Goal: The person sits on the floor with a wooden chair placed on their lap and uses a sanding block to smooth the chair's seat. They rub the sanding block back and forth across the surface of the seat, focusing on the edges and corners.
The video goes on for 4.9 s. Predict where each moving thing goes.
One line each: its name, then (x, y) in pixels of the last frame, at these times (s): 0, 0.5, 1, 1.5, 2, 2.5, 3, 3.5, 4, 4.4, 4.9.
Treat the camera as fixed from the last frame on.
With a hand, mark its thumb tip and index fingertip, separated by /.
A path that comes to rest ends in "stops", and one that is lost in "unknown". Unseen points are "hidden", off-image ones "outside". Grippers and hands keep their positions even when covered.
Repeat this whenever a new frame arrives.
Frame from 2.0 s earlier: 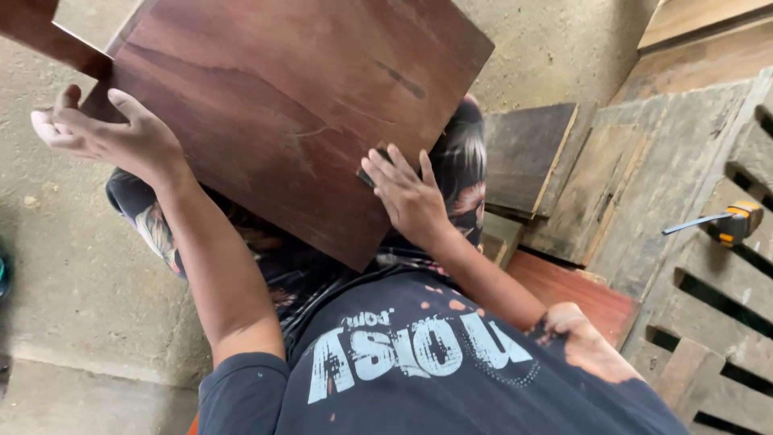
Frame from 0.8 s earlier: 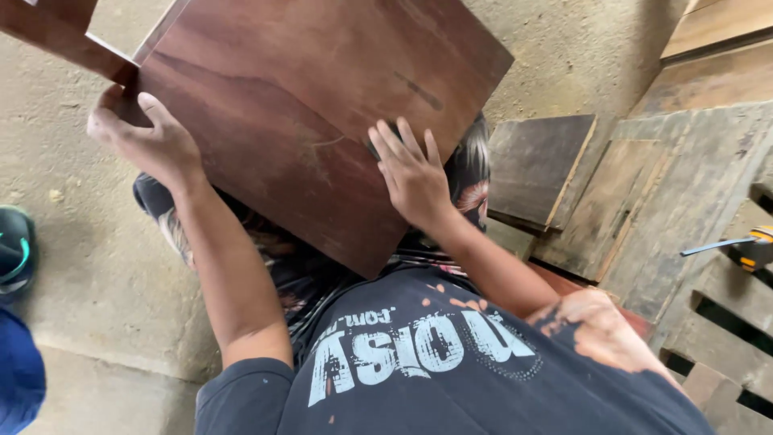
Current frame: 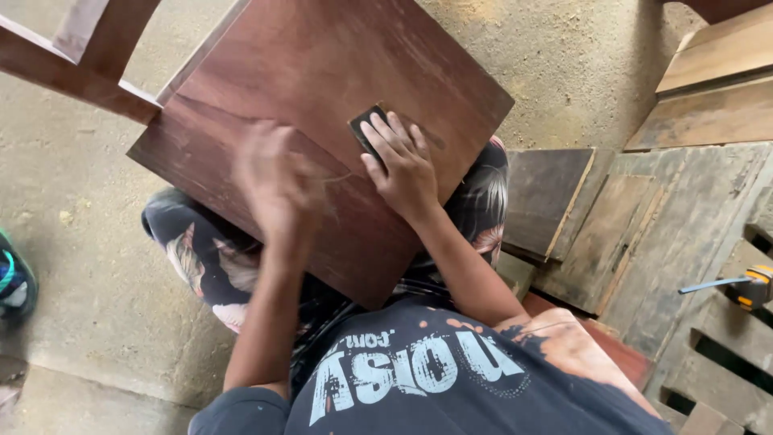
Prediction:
dark sanding block: (373, 130) (392, 140) (356, 145) (253, 87) (223, 44) (230, 44) (259, 59) (265, 44) (256, 18) (273, 70) (272, 74)
reddish-brown wooden chair: (324, 130) (326, 124) (328, 116) (328, 133) (325, 130) (322, 129) (326, 125) (322, 120) (326, 123) stops
left hand: (291, 161)/(282, 129) (299, 93)/(262, 49) (225, 86)/(211, 65) (157, 96)/(94, 105) (151, 95)/(94, 108) (159, 101)/(93, 106) (158, 100)/(91, 107) (151, 102)/(92, 108) (151, 102)/(97, 106) (149, 102)/(89, 109) (143, 101)/(95, 106)
right hand: (366, 154)/(364, 124) (383, 183)/(374, 141) (348, 181)/(333, 148) (250, 114)/(227, 78) (216, 92)/(201, 49) (218, 99)/(209, 49) (244, 88)/(232, 48) (262, 78)/(244, 43) (254, 47)/(237, 13) (259, 110)/(251, 66) (280, 103)/(258, 71)

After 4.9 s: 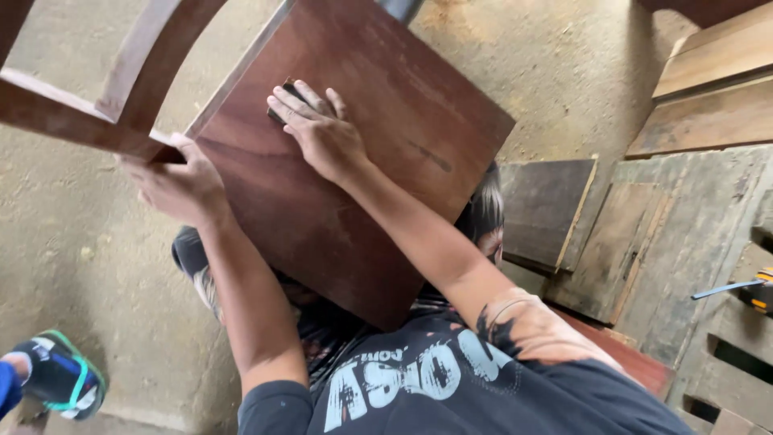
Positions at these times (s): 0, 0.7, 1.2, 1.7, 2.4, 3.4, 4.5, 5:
dark sanding block: (287, 104) (343, 138) (343, 149) (350, 156) (361, 143) (391, 184) (392, 160) (390, 179)
left hand: (167, 136)/(123, 144) (173, 135)/(128, 141) (173, 135)/(120, 146) (174, 133)/(119, 143) (172, 135)/(118, 146) (170, 136)/(115, 147) (169, 135)/(114, 148) (171, 134)/(111, 156)
right hand: (295, 130)/(275, 101) (344, 164)/(323, 137) (349, 173)/(330, 151) (347, 175)/(338, 154) (370, 159)/(352, 143) (396, 189)/(379, 173) (402, 176)/(383, 164) (398, 194)/(380, 179)

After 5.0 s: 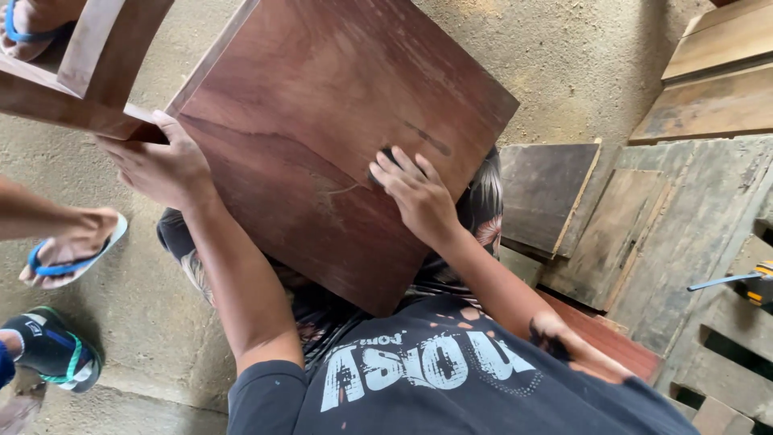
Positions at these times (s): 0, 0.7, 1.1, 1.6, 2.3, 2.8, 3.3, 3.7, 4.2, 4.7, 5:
dark sanding block: (385, 168) (356, 183) (375, 195) (368, 175) (399, 182) (392, 171) (402, 172) (411, 176) (403, 148) (415, 180) (398, 161)
left hand: (154, 113)/(89, 137) (142, 117)/(90, 122) (157, 114)/(100, 124) (164, 113)/(99, 120) (142, 116)/(91, 118) (255, 60)/(224, 40) (247, 62)/(232, 66) (253, 61)/(237, 69) (257, 64)/(239, 53) (253, 57)/(234, 42) (255, 56)/(231, 46)
right hand: (393, 184)/(374, 168) (358, 204)/(344, 181) (371, 224)/(361, 194) (363, 202)/(353, 171) (399, 208)/(385, 180) (392, 195)/(381, 167) (399, 197)/(390, 171) (405, 205)/(399, 177) (400, 184)/(393, 153) (409, 199)/(402, 171) (396, 184)/(388, 158)

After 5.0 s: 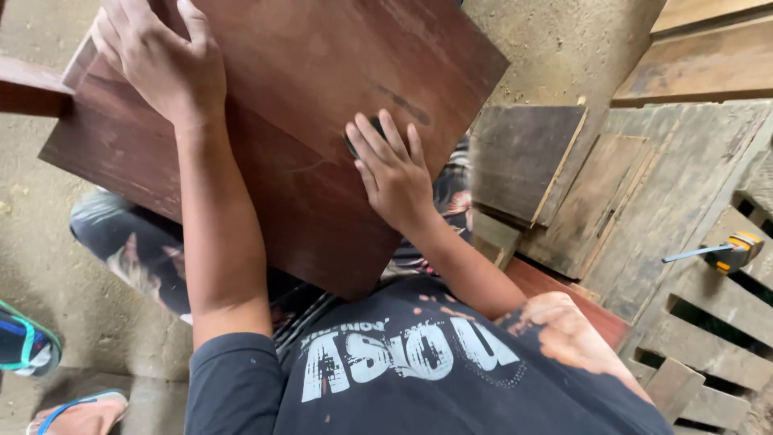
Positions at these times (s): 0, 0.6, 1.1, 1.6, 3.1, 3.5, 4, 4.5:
dark sanding block: (366, 137) (365, 149) (378, 170) (381, 170) (354, 139) (363, 172) (349, 151) (373, 159)
reddish-brown wooden chair: (284, 106) (289, 110) (287, 106) (294, 110) (304, 108) (307, 112) (296, 101) (293, 101)
left hand: (182, 5)/outside (161, 5)/outside (121, 15)/(117, 20) (141, 18)/(141, 34) (161, 25)/(134, 5) stops
right hand: (364, 163)/(354, 133) (364, 164)/(349, 138) (377, 183)/(363, 161) (371, 187)/(363, 155) (353, 165)/(340, 130) (359, 189)/(347, 158) (349, 174)/(338, 140) (376, 178)/(363, 149)

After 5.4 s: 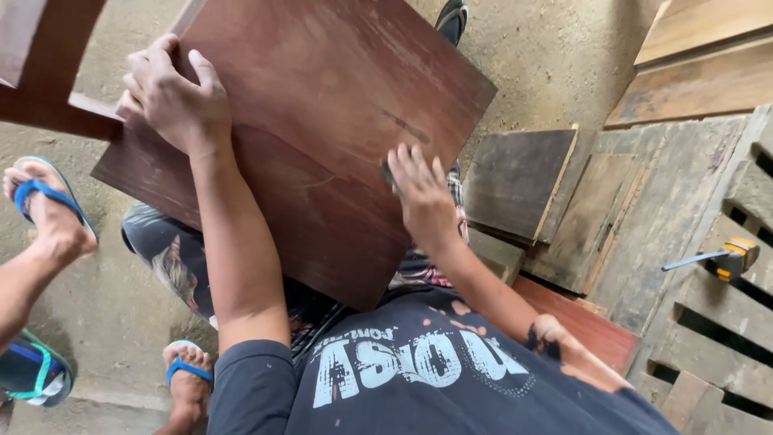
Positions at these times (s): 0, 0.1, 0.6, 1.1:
dark sanding block: (399, 172) (399, 190) (402, 170) (393, 128)
right hand: (403, 184)/(391, 156) (409, 201)/(392, 174) (402, 181)/(394, 153) (389, 151)/(388, 121)

